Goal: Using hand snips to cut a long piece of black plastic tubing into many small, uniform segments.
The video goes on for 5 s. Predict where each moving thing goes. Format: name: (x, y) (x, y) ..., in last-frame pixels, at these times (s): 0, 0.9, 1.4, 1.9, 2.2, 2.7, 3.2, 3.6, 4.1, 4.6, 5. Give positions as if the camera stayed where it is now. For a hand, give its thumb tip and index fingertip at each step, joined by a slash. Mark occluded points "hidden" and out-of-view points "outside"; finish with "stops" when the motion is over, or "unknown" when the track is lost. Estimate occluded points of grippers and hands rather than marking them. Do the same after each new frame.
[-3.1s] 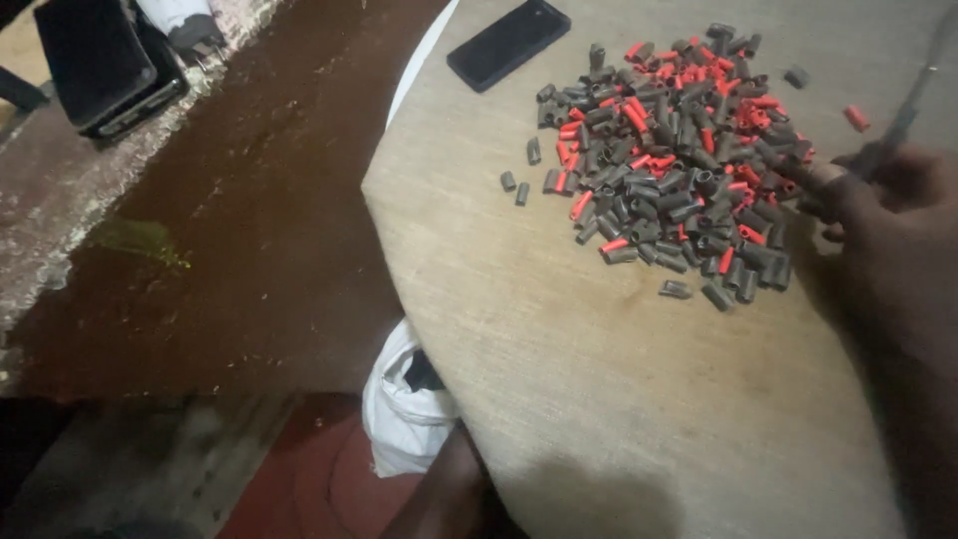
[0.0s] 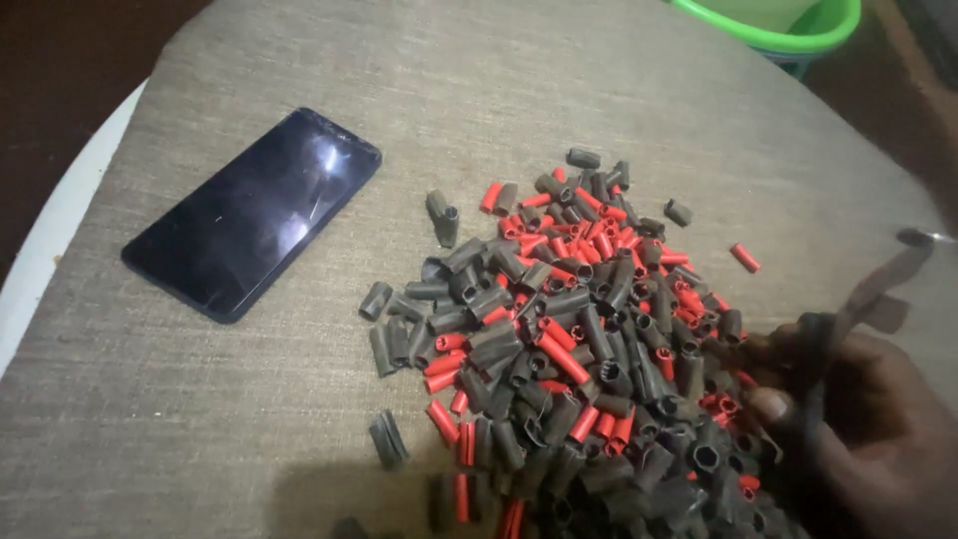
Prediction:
metal hand snips: (846, 322) outside outside outside outside outside outside outside outside (941, 480) (859, 435)
long red plastic tube: hidden hidden hidden outside hidden (934, 372) (861, 405) outside (924, 457) outside (914, 463)
right hand: (752, 396)/(778, 343) outside outside outside outside outside outside outside outside outside/(911, 452) outside/(883, 366)

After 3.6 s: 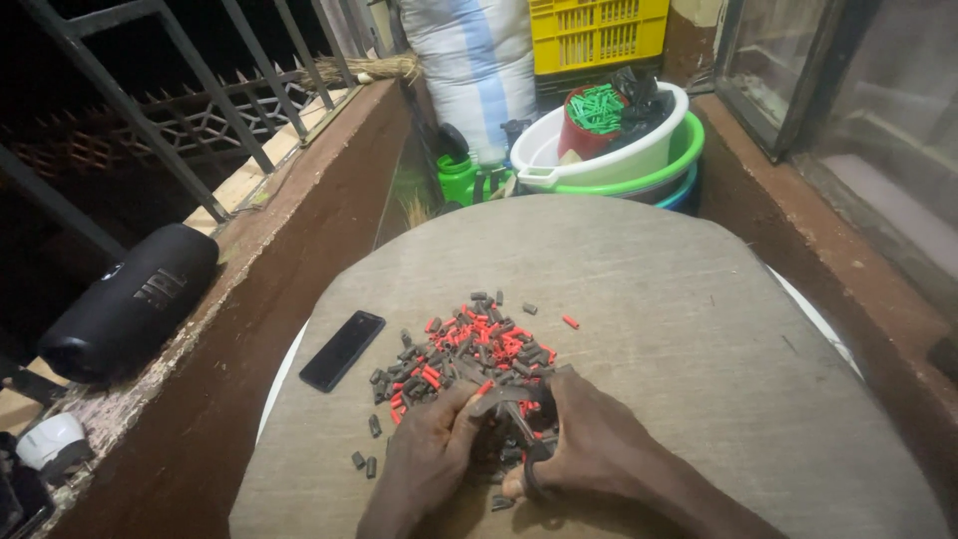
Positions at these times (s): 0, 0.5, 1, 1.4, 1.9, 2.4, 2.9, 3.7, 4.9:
left hand: (480, 402)/(481, 416) (480, 407)/(495, 410) (478, 400)/(489, 418) (479, 405)/(497, 407) (481, 406)/(486, 410) (474, 416)/(489, 401) (475, 406)/(483, 419) (490, 412)/(498, 430) (479, 421)/(495, 437)
right hand: (507, 484)/(530, 411) (513, 474)/(532, 407) (524, 480)/(541, 401) (541, 462)/(528, 366) (499, 478)/(541, 417) (508, 463)/(513, 363) (506, 450)/(539, 420) (504, 484)/(533, 418) (519, 452)/(548, 440)

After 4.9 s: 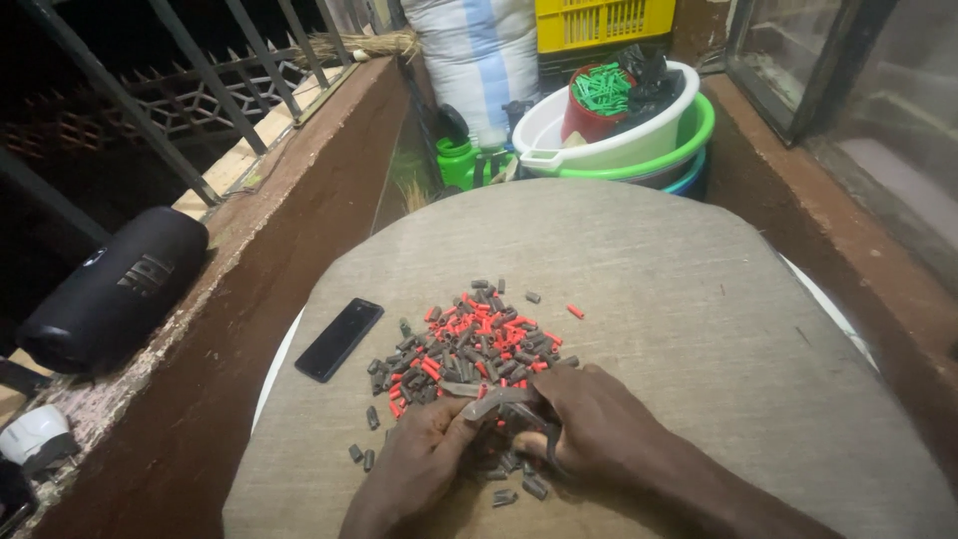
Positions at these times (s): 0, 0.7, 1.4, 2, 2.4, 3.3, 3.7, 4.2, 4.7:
left hand: (480, 411)/(496, 427) (479, 413)/(496, 428) (466, 400)/(474, 421) (484, 404)/(497, 423) (473, 407)/(484, 409) (475, 405)/(483, 425) (473, 406)/(484, 431) (473, 408)/(480, 433) (482, 413)/(488, 434)
right hand: (520, 443)/(550, 431) (506, 451)/(543, 419) (510, 478)/(536, 393) (501, 488)/(538, 419) (515, 440)/(544, 419) (510, 441)/(536, 407) (513, 440)/(545, 421) (517, 444)/(547, 424) (502, 467)/(535, 416)

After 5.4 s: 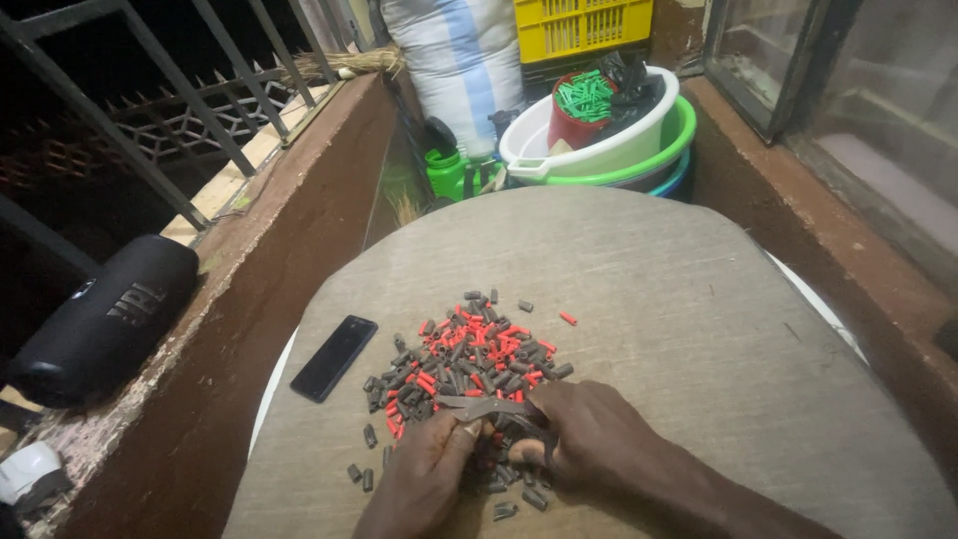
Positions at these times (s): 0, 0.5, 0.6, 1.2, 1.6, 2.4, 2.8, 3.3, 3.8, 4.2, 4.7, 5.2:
metal hand snips: (494, 406) (509, 393) (508, 395) (501, 403) (497, 403) (495, 404) (512, 382) (510, 401) (504, 404) (497, 405) (501, 401) (494, 405)
long red plastic tube: (473, 418) (467, 397) (471, 390) (476, 398) (476, 400) (484, 420) (464, 397) (484, 402) (481, 399) (475, 399) stops
left hand: (471, 425)/(478, 445) (462, 409)/(486, 399) (464, 425)/(468, 403) (474, 415)/(487, 430) (477, 416)/(484, 446) (476, 419)/(474, 451) (462, 406)/(488, 393) (488, 411)/(498, 438) (481, 412)/(490, 441) (482, 409)/(510, 412) (478, 418)/(484, 437) (472, 421)/(497, 433)
right hand: (518, 453)/(547, 432) (516, 474)/(551, 416) (519, 478)/(544, 415) (504, 465)/(531, 427) (515, 458)/(520, 421) (522, 442)/(542, 435) (521, 457)/(555, 404) (513, 490)/(529, 423) (509, 470)/(541, 425) (518, 446)/(548, 436) (510, 454)/(536, 421) (510, 447)/(547, 426)

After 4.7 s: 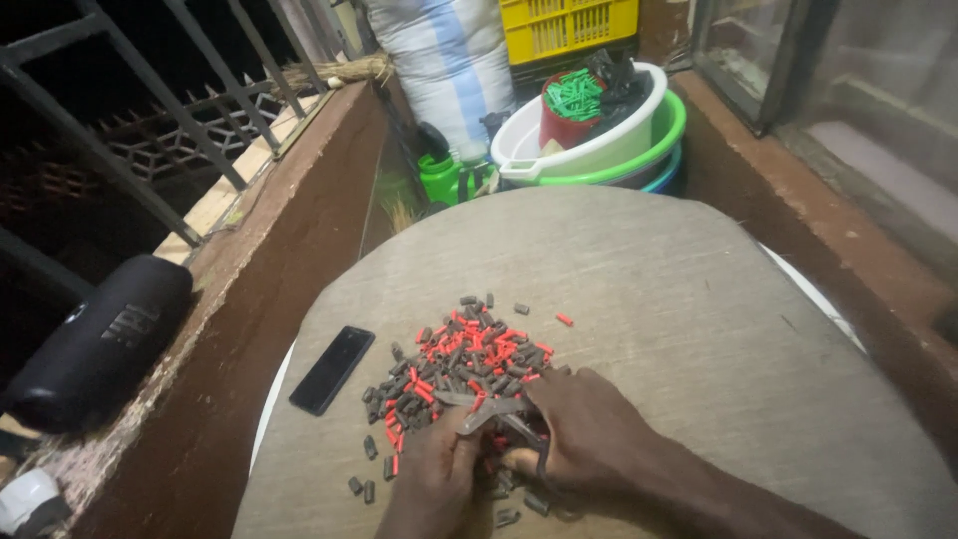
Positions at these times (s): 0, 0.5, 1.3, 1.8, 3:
left hand: (475, 423)/(482, 442) (469, 427)/(496, 438) (465, 412)/(489, 421) (478, 416)/(499, 437) (473, 422)/(495, 442)
right hand: (508, 459)/(533, 424) (508, 451)/(545, 429) (518, 474)/(539, 422) (494, 500)/(523, 430) (521, 447)/(540, 431)

